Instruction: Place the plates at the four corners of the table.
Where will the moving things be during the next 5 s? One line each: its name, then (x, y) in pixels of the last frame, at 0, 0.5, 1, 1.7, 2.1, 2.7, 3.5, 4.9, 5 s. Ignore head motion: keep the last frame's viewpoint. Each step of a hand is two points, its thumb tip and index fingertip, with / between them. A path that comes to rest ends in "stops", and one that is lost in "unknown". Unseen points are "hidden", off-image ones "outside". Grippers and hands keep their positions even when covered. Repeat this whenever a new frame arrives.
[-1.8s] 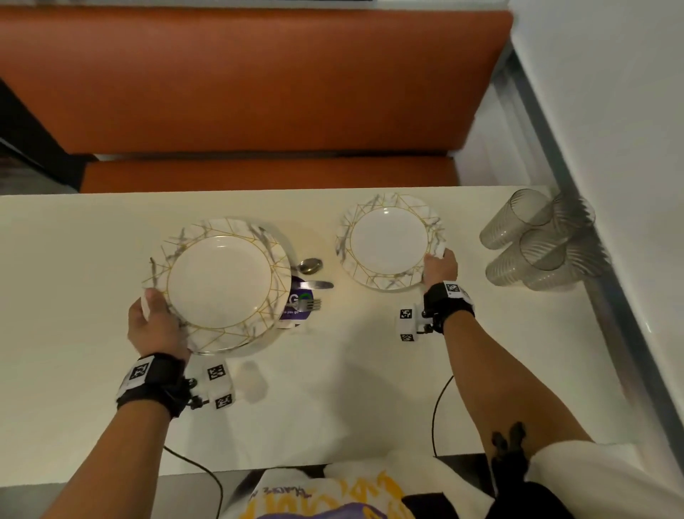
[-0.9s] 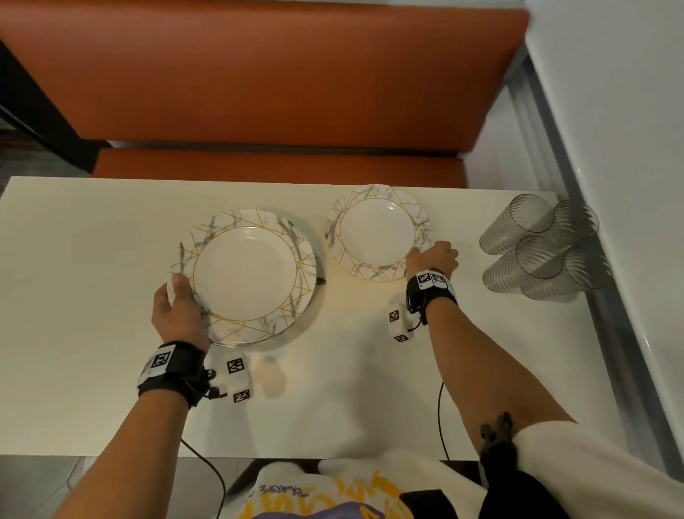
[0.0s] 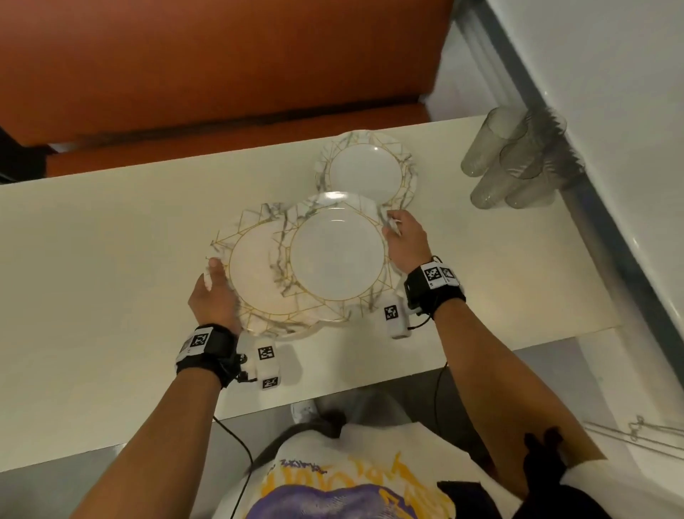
white marbled plate with gold lines: (337, 255) (396, 310) (399, 315) (400, 312) (377, 317) stops
white marbled plate with gold lines: (262, 268) (241, 291) (247, 297) (250, 296) (254, 296) (225, 257) (191, 206) (175, 206) (175, 206)
white marbled plate with gold lines: hidden hidden hidden hidden hidden (150, 307) (110, 304) (176, 339) (177, 347)
left hand: (212, 258)/(223, 264) (168, 291)/(192, 305) (175, 299)/(195, 314) (175, 298)/(198, 307) (180, 293)/(196, 301) (67, 314)/(104, 312) (10, 335)/(45, 326) (116, 354)/(110, 355) (115, 359)/(111, 358)
right hand: (386, 226)/(388, 213) (455, 315)/(457, 305) (439, 325)/(459, 315) (441, 320)/(460, 311) (402, 297)/(408, 284) (254, 223)/(262, 211) (233, 187)/(240, 184) (223, 307)/(226, 288) (226, 319)/(230, 299)

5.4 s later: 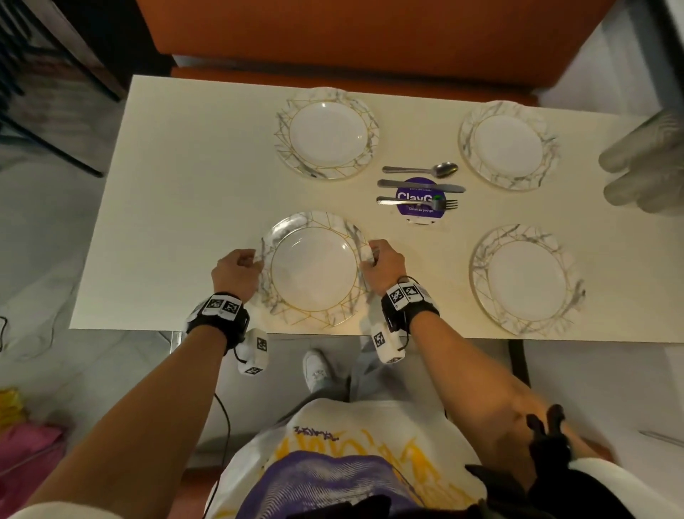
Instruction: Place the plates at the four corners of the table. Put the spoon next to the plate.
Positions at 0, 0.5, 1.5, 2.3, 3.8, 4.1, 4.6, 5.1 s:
metal spoon: (423, 170) (423, 170) (427, 169) (430, 148) (361, 249) (361, 249) (386, 249) (471, 251)
left hand: (261, 263)/(256, 255) (277, 233)/(279, 223) (415, 164)/(418, 160) (429, 149)/(429, 151) (362, 255)/(361, 254) (363, 254)/(363, 253) (394, 247)/(387, 250) (483, 254)/(467, 254)
right hand: (367, 263)/(370, 245) (403, 236)/(396, 230) (452, 166)/(453, 164) (449, 123)/(455, 121) (401, 271)/(412, 273) (401, 270)/(409, 274) (418, 241)/(415, 242) (487, 234)/(481, 239)

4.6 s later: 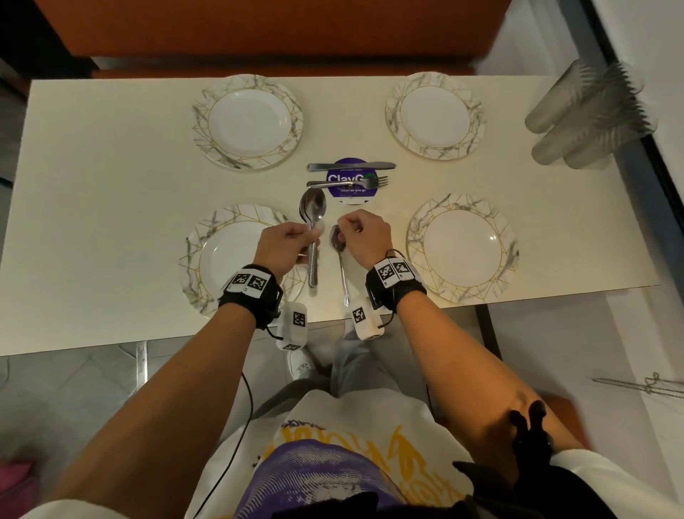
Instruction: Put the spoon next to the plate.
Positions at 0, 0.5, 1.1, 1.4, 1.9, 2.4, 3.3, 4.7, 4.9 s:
metal spoon: hidden (405, 220) (523, 254) (523, 253) (526, 250) (531, 248) (539, 245) stops
metal spoon: hidden hidden hidden hidden hidden hidden (325, 102) (360, 123) (359, 120)
metal spoon: (312, 233) (397, 225) (476, 225) (476, 226) (482, 223) (487, 211) (376, 145) (434, 143) (437, 158)
left hand: (318, 230)/(313, 235) (405, 227)/(393, 229) (484, 227)/(478, 229) (483, 228)/(477, 228) (488, 223)/(484, 224) (504, 203)/(492, 211) (358, 117)/(346, 124) (360, 99)/(358, 103) (357, 99)/(356, 102)
right hand: (344, 221)/(343, 223) (411, 207)/(408, 212) (539, 241)/(533, 241) (538, 243)/(536, 246) (540, 240)/(538, 246) (509, 176)/(506, 173) (402, 159)/(398, 151) (440, 105)/(436, 114) (440, 124)/(436, 131)

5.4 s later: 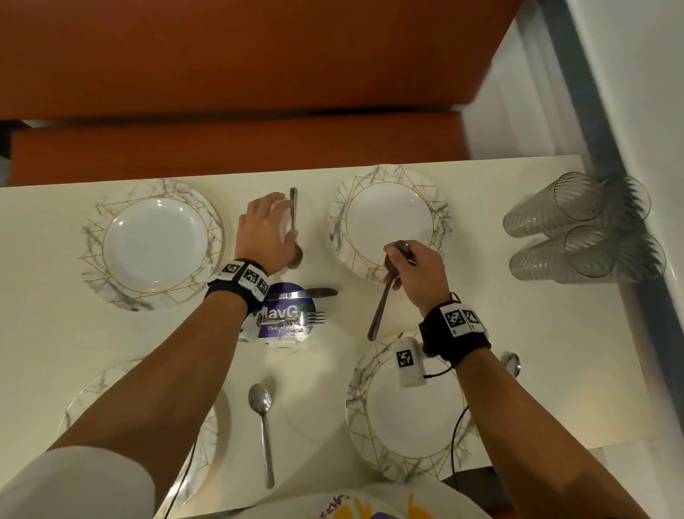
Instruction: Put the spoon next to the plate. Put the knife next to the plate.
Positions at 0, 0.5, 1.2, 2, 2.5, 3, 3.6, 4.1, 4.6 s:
metal spoon: (385, 293) (382, 298) (318, 308) (16, 320) (28, 310) (52, 263) (45, 256) stops
left hand: (292, 233)/(289, 208) (295, 247)/(293, 218) (291, 275)/(295, 277) outside (28, 299)/(20, 284) (53, 252)/(47, 248) (44, 242)/(46, 239) (21, 236)/(28, 236) (192, 277)/(196, 275)
right hand: (391, 250)/(387, 252) (387, 256)/(382, 257) (324, 255)/(322, 255) (94, 321)/(84, 316) (67, 349)/(69, 336) (123, 340)/(115, 336) (136, 330)/(123, 329) (161, 321)/(152, 318) (288, 298)/(280, 296)

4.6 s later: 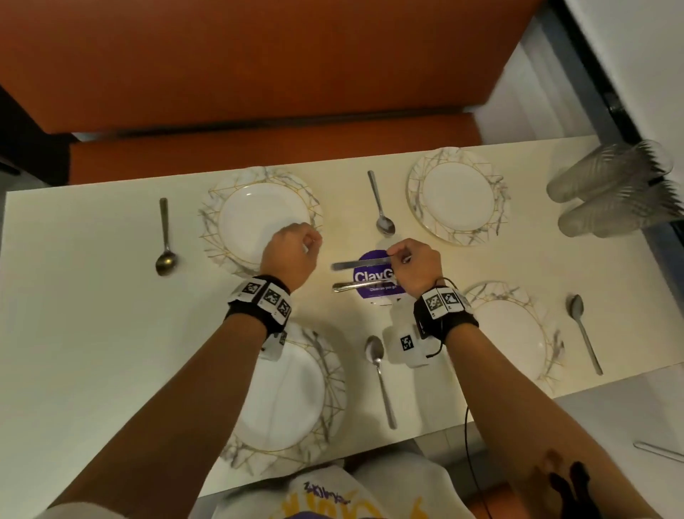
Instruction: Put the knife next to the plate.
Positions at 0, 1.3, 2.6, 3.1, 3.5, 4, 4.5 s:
metal table knife: hidden hidden (366, 377) (358, 387) (358, 382) (357, 380) (371, 397)
metal table knife: (372, 262) (389, 240) (313, 328) (304, 344) (304, 342) (305, 341) (319, 342)
left hand: (314, 242)/(315, 241) (374, 253)/(374, 249) (320, 348)/(323, 348) (311, 365)/(315, 363) (310, 362)/(315, 361) (310, 360)/(315, 358) (323, 359)/(327, 357)
right hand: (395, 256)/(387, 255) (414, 231)/(412, 229) (369, 364)/(363, 368) (357, 379)/(358, 373) (352, 372)/(361, 360) (351, 373)/(360, 357) (373, 355)/(372, 361)

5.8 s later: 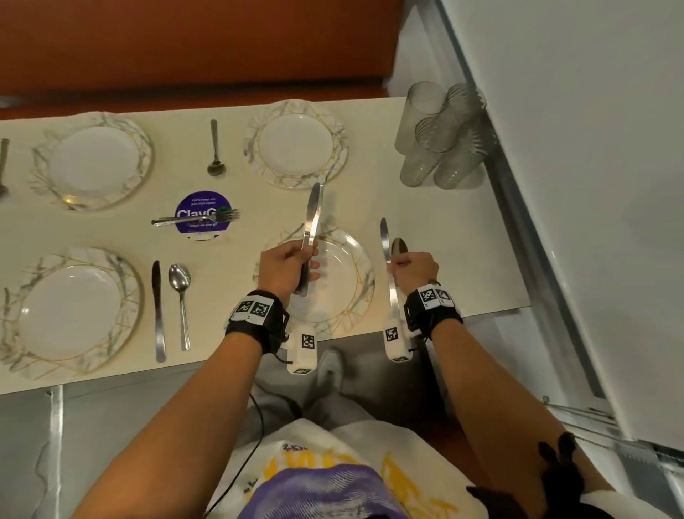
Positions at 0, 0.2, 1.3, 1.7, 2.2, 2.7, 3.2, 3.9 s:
metal table knife: hidden hidden hidden hidden hidden hidden (181, 133) (225, 141)
metal table knife: (309, 238) (311, 238) (314, 231) (304, 214) (241, 163) (154, 113) (187, 155) (253, 154)
left hand: (310, 251)/(317, 249) (311, 249)/(318, 247) (313, 242)/(320, 240) (301, 227)/(301, 215) (230, 191)/(234, 180) (136, 96)/(134, 91) (180, 141)/(174, 125) (225, 139)/(222, 133)
right hand: (393, 265)/(390, 260) (394, 272)/(387, 275) (375, 249)/(374, 255) (319, 166)/(322, 169) (264, 127)/(263, 130) (193, 157)/(191, 142) (189, 163)/(202, 167) (255, 171)/(261, 174)

